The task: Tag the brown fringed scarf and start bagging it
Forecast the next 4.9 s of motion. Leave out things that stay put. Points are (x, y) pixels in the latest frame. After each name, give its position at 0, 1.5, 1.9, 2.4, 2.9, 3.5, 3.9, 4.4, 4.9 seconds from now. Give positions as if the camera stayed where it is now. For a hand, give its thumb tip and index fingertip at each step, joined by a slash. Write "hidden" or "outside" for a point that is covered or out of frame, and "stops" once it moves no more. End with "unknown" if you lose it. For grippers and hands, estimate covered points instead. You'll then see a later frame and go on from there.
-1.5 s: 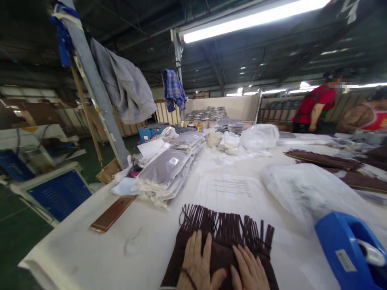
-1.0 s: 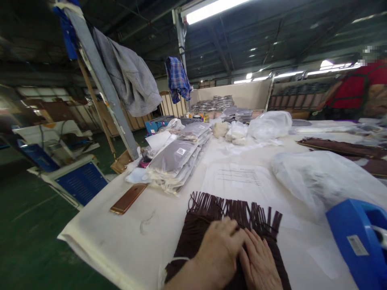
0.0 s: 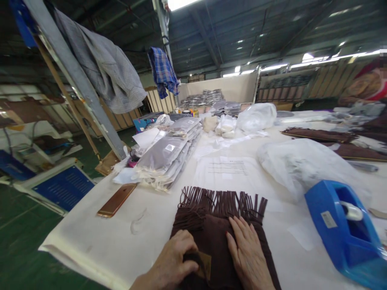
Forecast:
brown cardboard hang tag: (202, 265) hidden hidden (200, 237) (198, 239) (196, 234) (193, 229) (193, 240) (194, 255)
left hand: (190, 267)/(194, 260) (207, 235)/(208, 236) (218, 225)/(220, 225) (197, 235)/(201, 242) (188, 248)/(190, 238) (187, 233)/(192, 235) (185, 233)/(190, 228) (181, 225)/(178, 229) (182, 225)/(184, 228)

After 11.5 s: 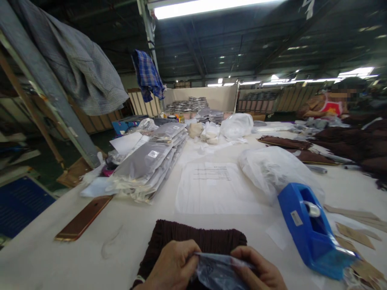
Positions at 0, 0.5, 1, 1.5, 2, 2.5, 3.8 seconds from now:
small clear plastic pouch: (221, 272) (205, 268) (202, 266) (190, 257) (185, 260) (188, 268) (181, 260)
large clear printed plastic bag: (213, 185) (213, 185) (213, 185) (213, 185) (213, 185) (213, 185) (183, 215)
left hand: (194, 258)/(200, 269) (192, 248)/(190, 255) (190, 251)/(184, 254) (166, 243)/(167, 252) (176, 240)/(175, 250) (183, 256)/(190, 236) outside

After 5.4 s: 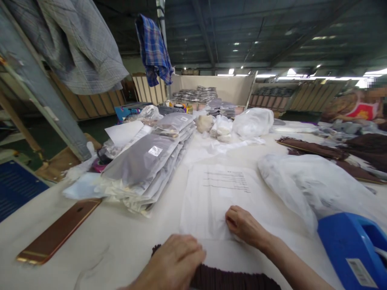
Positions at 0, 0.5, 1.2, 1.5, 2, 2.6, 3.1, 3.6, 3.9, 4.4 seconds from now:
large clear printed plastic bag: (223, 200) (224, 197) (225, 198) (225, 200) (225, 203) (227, 205) (227, 208) (226, 210) (222, 207) (216, 203)
left hand: (191, 265)/(208, 262) (223, 237)/(223, 236) (219, 224)/(217, 226) (220, 227)/(217, 228) (221, 233)/(220, 236) (222, 240)/(220, 234) (231, 240)/(227, 239) (212, 237)/(216, 240) (194, 222)/(198, 227) (157, 222)/(159, 224)
right hand: (231, 219)/(229, 226) (226, 217)/(229, 220) (233, 227)/(236, 233) (232, 232)/(236, 235) (233, 235)/(241, 240) (230, 238)/(234, 245) (229, 239)/(240, 244) (232, 236)/(238, 247) (255, 239)/(248, 241) (275, 243)/(271, 235)

